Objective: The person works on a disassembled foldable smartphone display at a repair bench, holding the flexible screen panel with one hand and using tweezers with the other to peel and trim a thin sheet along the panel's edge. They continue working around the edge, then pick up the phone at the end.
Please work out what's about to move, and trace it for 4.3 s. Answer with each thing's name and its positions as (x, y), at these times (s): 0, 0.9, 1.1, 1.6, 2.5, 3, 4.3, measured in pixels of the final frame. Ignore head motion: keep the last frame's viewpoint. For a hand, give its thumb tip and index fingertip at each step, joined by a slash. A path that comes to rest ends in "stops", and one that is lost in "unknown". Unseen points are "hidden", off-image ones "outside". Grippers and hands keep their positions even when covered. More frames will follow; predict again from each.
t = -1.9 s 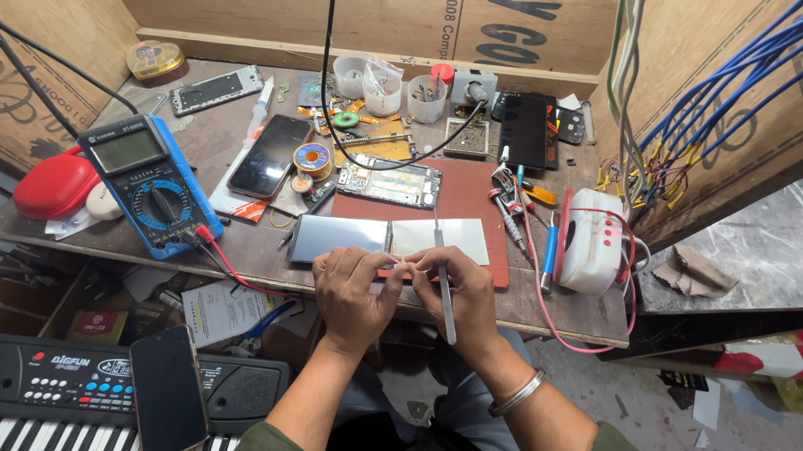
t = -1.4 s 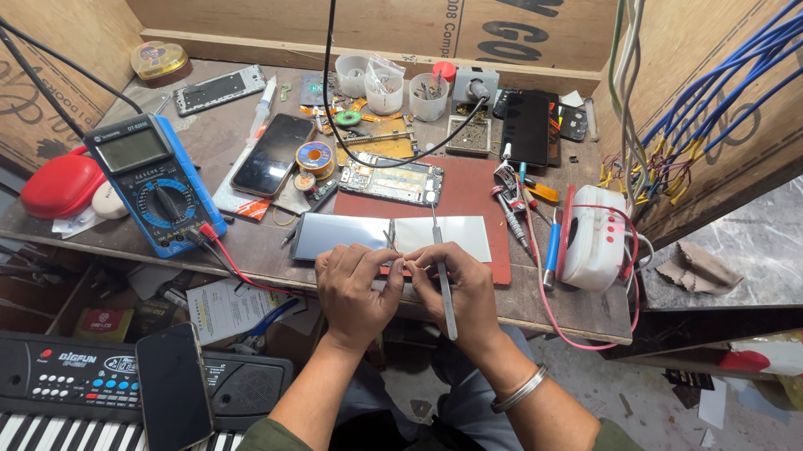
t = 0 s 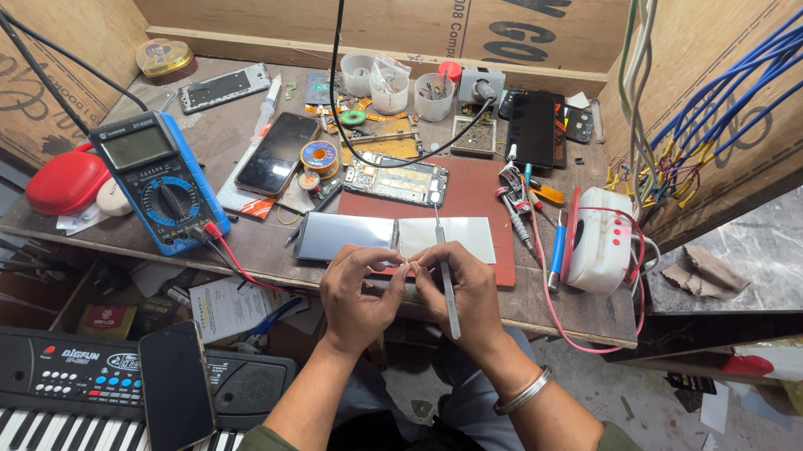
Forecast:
metal tweezers: (447, 278) (447, 278) (446, 278) (443, 278) (448, 274) (461, 265) (473, 236)
thin backlight LED flex strip: (400, 248) (401, 249) (400, 249) (397, 249) (408, 251) (424, 249) (417, 237)
left hand: (407, 267)/(392, 256) (405, 266)/(392, 251) (406, 270)/(392, 247) (402, 268)/(391, 239) (407, 283)/(390, 236) (416, 288)/(405, 267) (399, 259)/(392, 253)
right hand: (412, 268)/(423, 264) (416, 268)/(425, 263) (415, 269)/(424, 264) (411, 271)/(421, 266) (411, 270)/(425, 258) (422, 260)/(437, 251) (440, 225)/(454, 214)

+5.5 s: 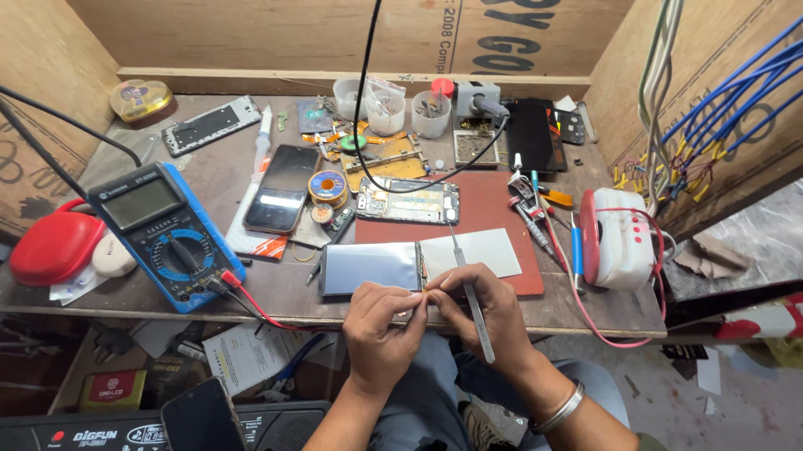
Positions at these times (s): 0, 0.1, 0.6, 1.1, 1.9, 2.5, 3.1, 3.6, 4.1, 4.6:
left hand: (423, 300)/(418, 299) (426, 300)/(420, 299) (420, 311)/(404, 265) (423, 305)/(408, 253) (418, 297)/(410, 276) (409, 301)/(402, 290) (407, 299)/(401, 290) (407, 295)/(403, 288) (415, 296)/(405, 296) (412, 295)/(402, 296)

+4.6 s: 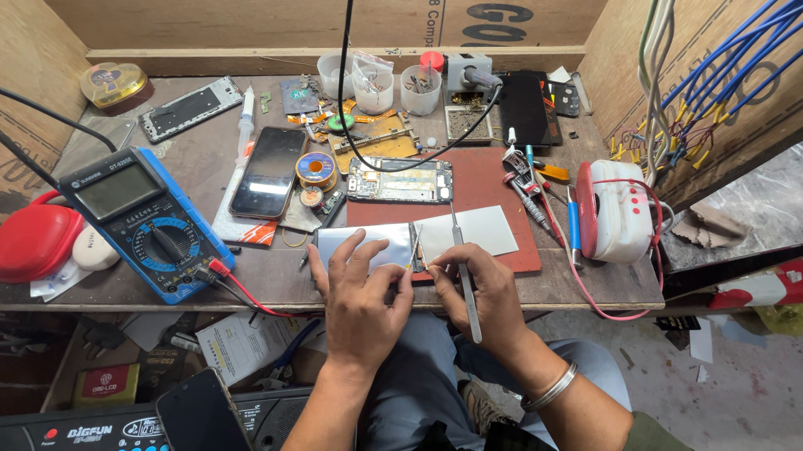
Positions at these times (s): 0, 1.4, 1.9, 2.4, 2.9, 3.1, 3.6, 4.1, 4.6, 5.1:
metal tweezers: (465, 276) (486, 274) (491, 270) stops
thin backlight LED flex strip: (420, 252) (420, 249) (450, 245) (453, 247) stops
left hand: (407, 277)/(398, 279) (422, 273)/(426, 274) (434, 275)/(433, 274) (432, 277)/(434, 276) (440, 284)/(440, 273) (439, 282)/(440, 269) (431, 272)/(431, 254) (436, 275)/(431, 269) (440, 274)/(438, 270) (441, 277)/(438, 264)
right hand: (433, 272)/(443, 261) (448, 276)/(459, 268) (451, 277)/(469, 262) (449, 278)/(467, 261) (449, 271)/(468, 259) stops

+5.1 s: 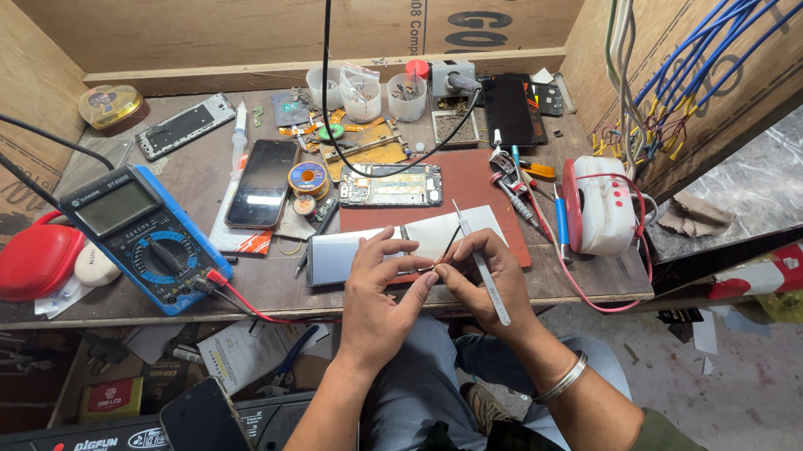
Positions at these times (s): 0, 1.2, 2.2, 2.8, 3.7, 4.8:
metal tweezers: (483, 267) (492, 260) (509, 253) (513, 259) (514, 247) (520, 277)
thin backlight LED flex strip: (450, 244) (455, 249) (443, 265) (455, 269) (455, 264) (448, 276)
left hand: (435, 278)/(431, 265) (436, 281)/(431, 277) (424, 287)/(418, 277) (437, 293)/(437, 278) (428, 285)/(423, 280) (424, 284)/(420, 275)
right hand: (444, 271)/(460, 259) (451, 266)/(469, 250) (465, 252)/(487, 237) (475, 254)/(492, 245) (472, 247)/(486, 238) (479, 282)/(492, 269)

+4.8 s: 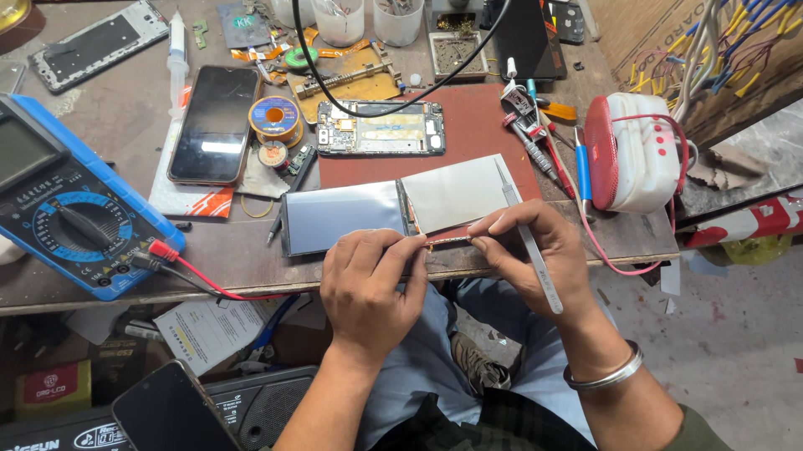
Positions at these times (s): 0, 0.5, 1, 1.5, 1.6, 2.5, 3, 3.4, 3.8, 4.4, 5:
metal tweezers: (528, 239) (525, 241) (531, 238) (540, 235) (542, 236) (562, 231) (562, 228) (532, 237) (542, 241) (547, 238) (539, 227)
right hand: (481, 245)/(497, 230) (478, 244)/(491, 229) (484, 238)/(500, 222) (491, 230)/(510, 213) (498, 226)/(514, 213) (577, 228)/(534, 209) (578, 218)/(545, 185) (505, 226)/(507, 207) (510, 224)/(503, 197) (509, 219)/(503, 194) (510, 214)/(499, 187)

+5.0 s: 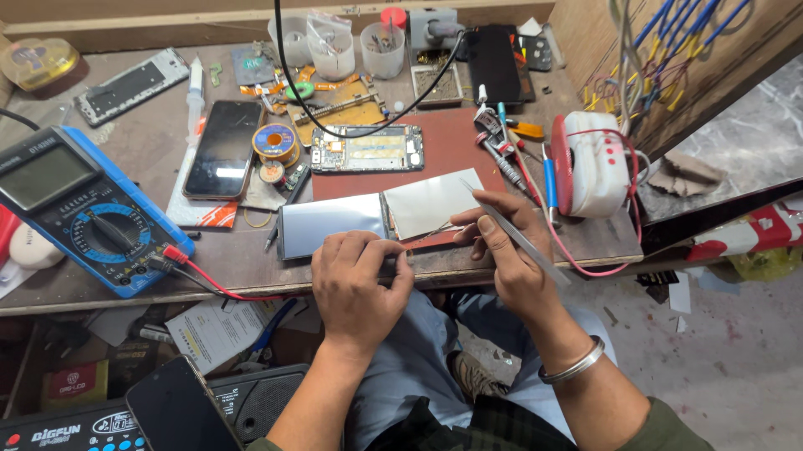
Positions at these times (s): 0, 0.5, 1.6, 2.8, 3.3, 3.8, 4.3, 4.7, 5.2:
metal tweezers: (514, 233) (509, 245) (503, 235) (476, 239) stops
thin backlight LED flex strip: (427, 234) (441, 196) (433, 208) (432, 203) (418, 204) (416, 205) stops
left hand: (402, 257)/(397, 252) (415, 226)/(410, 222) (410, 233)/(404, 231) (418, 230)/(412, 230) (419, 228)/(411, 232) (418, 230)/(410, 235) stops
right hand: (487, 221)/(478, 198) (477, 228)/(483, 213) (468, 222)/(470, 204) (434, 226)/(450, 214) (433, 229)/(449, 216) (432, 229)/(450, 216) (429, 234)/(448, 220) (428, 236)/(446, 222) (432, 231)/(449, 218)

